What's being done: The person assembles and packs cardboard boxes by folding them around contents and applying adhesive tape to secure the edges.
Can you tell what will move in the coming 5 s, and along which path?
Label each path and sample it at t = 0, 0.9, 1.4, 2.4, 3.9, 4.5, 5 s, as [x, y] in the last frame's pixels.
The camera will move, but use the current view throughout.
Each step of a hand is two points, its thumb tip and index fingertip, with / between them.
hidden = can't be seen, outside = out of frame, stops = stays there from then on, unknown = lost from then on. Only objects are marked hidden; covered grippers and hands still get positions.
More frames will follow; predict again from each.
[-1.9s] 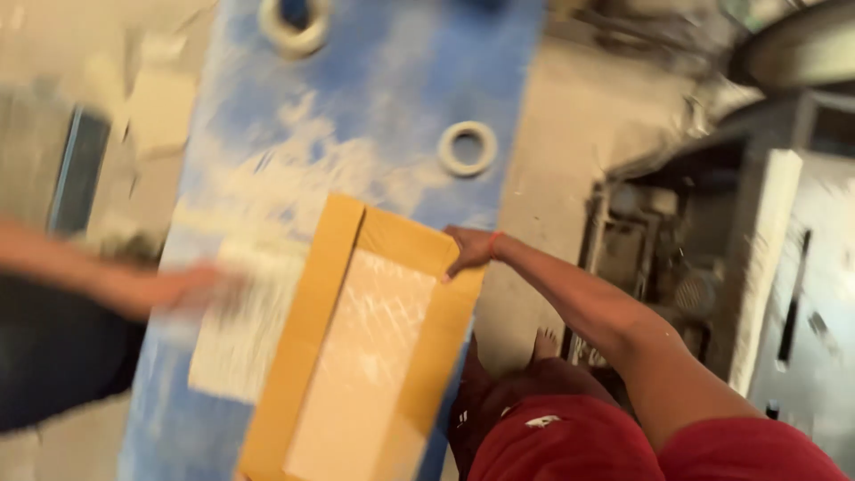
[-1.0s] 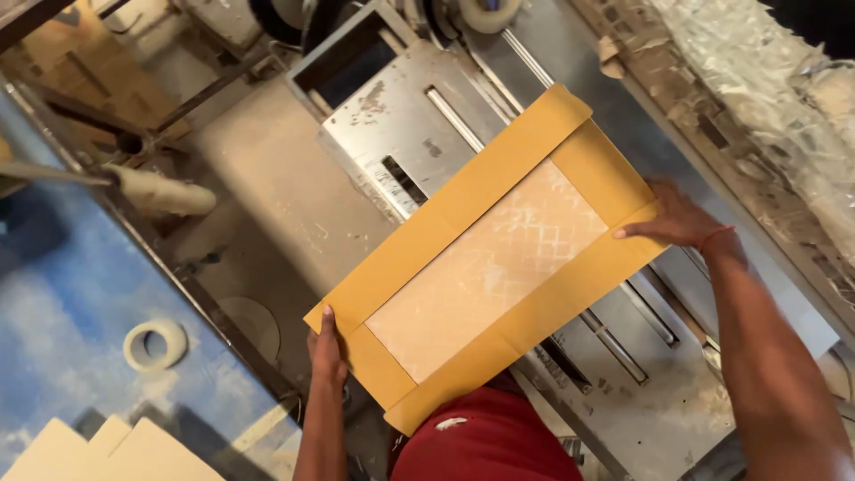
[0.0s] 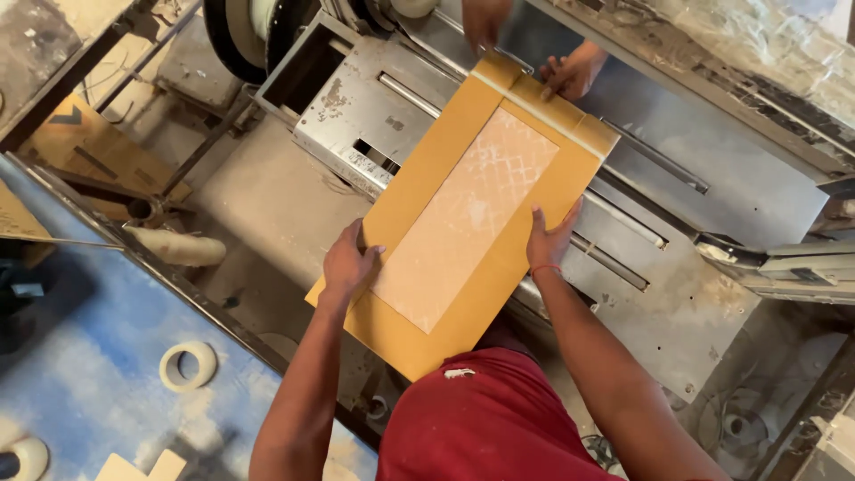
yellow cardboard box of tiles: [465, 220] [447, 235] [474, 190] [537, 115] hidden hidden hidden
green plastic corner protector: hidden hidden hidden hidden [85, 424] outside outside
green plastic corner protector: hidden hidden hidden hidden [73, 430] outside outside
left hand: [382, 248]/[361, 218] [336, 295]/[332, 289] [375, 240]/[365, 233] [354, 352]/[352, 349] [90, 467]/outside outside outside
right hand: [534, 206]/[582, 195] [503, 243]/[548, 233] [542, 184]/[585, 175] [571, 172]/[607, 158] [57, 417]/[66, 425] outside [247, 478]/outside

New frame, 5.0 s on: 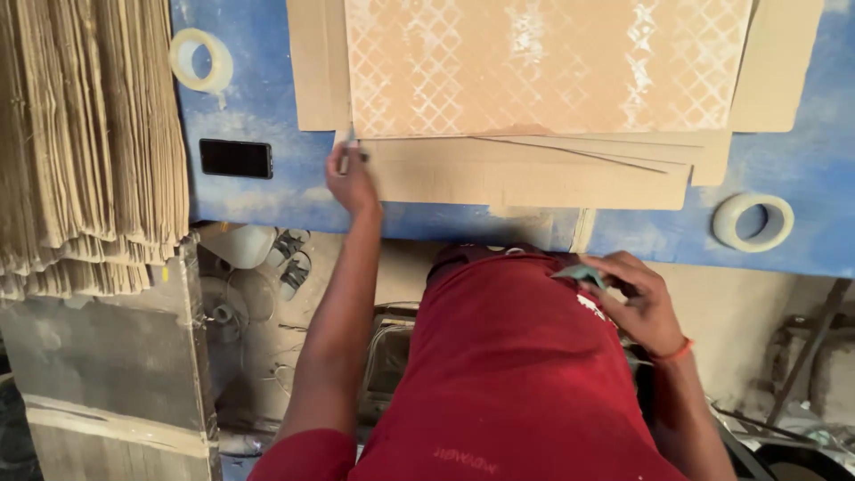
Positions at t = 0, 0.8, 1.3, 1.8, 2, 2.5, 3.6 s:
yellow cardboard box of tiles: [548, 73] [548, 73] [554, 57] [559, 60] [556, 57] [552, 58] [552, 43]
green plastic corner protector: [353, 146] [360, 148] [366, 148] [373, 144] [370, 135] [372, 132] hidden
green plastic corner protector: [583, 277] [718, 145] [724, 142] [729, 146] [729, 148] [727, 140] hidden
left hand: [360, 143]/[357, 136] [358, 152]/[358, 145] [364, 153]/[362, 146] [369, 147]/[366, 142] [367, 139]/[366, 133] [367, 135]/[364, 131] [380, 136]/[369, 115]
right hand: [584, 292]/[581, 259] [730, 149]/[724, 145] [734, 151]/[720, 144] [743, 157]/[716, 138] [738, 157]/[716, 140] [735, 149]/[723, 138] [710, 159]/[722, 148]

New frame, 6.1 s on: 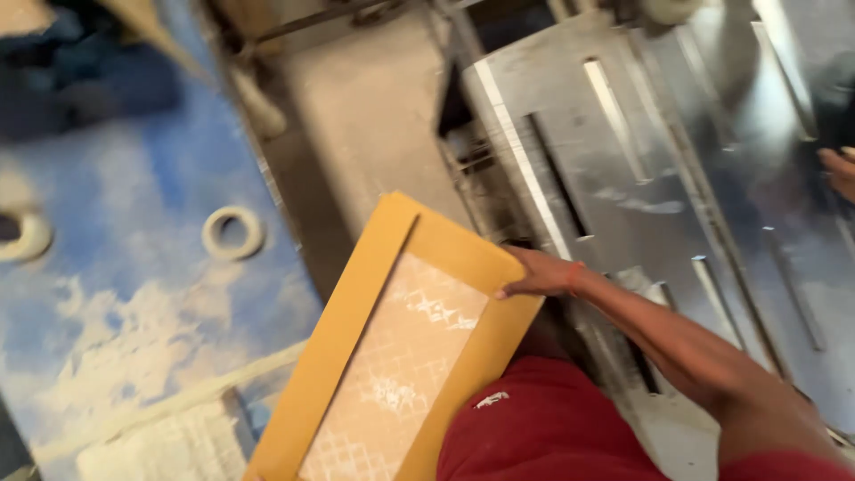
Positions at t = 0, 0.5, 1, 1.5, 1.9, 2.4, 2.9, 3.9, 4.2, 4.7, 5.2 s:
yellow cardboard box of tiles: [394, 367] [658, 247] [681, 262] [670, 292] [647, 300] [640, 301] [692, 245] [642, 219] [519, 159] hidden hidden
left hand: [243, 448]/[262, 431] [420, 266]/[416, 268] [517, 237]/[513, 195] [509, 239]/[507, 195] [480, 255]/[467, 213] [430, 265]/[423, 250] [485, 225]/[469, 218] [401, 306]/[393, 297] [350, 299]/[345, 288] [304, 308]/[300, 311] [255, 294]/[255, 298]
right hand: [499, 298]/[490, 252] [732, 249]/[744, 223] [612, 299]/[665, 313] [621, 304]/[673, 317] [614, 296]/[665, 309] [618, 303]/[668, 313] [670, 271]/[719, 284] [579, 228]/[622, 214] [272, 244]/[253, 220] [89, 61]/[80, 55] [102, 48]/[101, 36]

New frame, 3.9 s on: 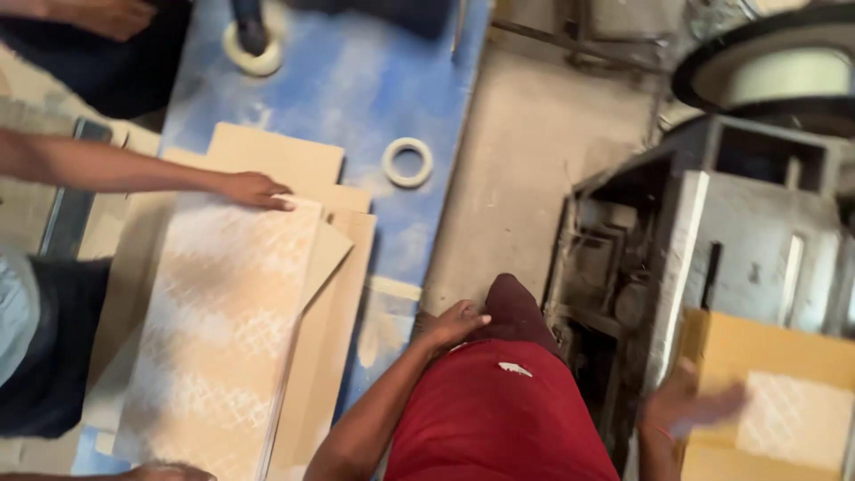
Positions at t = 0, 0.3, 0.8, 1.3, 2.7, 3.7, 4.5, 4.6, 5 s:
yellow cardboard box of tiles: [775, 408] [729, 294] hidden hidden hidden hidden hidden hidden hidden
yellow cardboard box of tiles: [227, 327] [227, 327] [227, 327] [227, 327] [227, 327] [242, 306] [231, 297] [227, 295] [221, 298]
green plastic corner protector: hidden hidden hidden hidden [407, 282] [340, 173] hidden hidden hidden
left hand: [488, 319]/[476, 304] [461, 285]/[451, 271] [416, 264]/[403, 261] [396, 229]/[386, 229] [271, 455]/[252, 442] [283, 455]/[288, 461] [271, 431]/[265, 435] [274, 429]/[268, 433] [261, 404]/[249, 439]
right hand: [676, 366]/[724, 384] [441, 202]/[440, 175] outside outside [407, 276]/[392, 283] [338, 172]/[349, 164] [342, 192]/[309, 181] [337, 191]/[308, 188] [364, 179]/[332, 193]

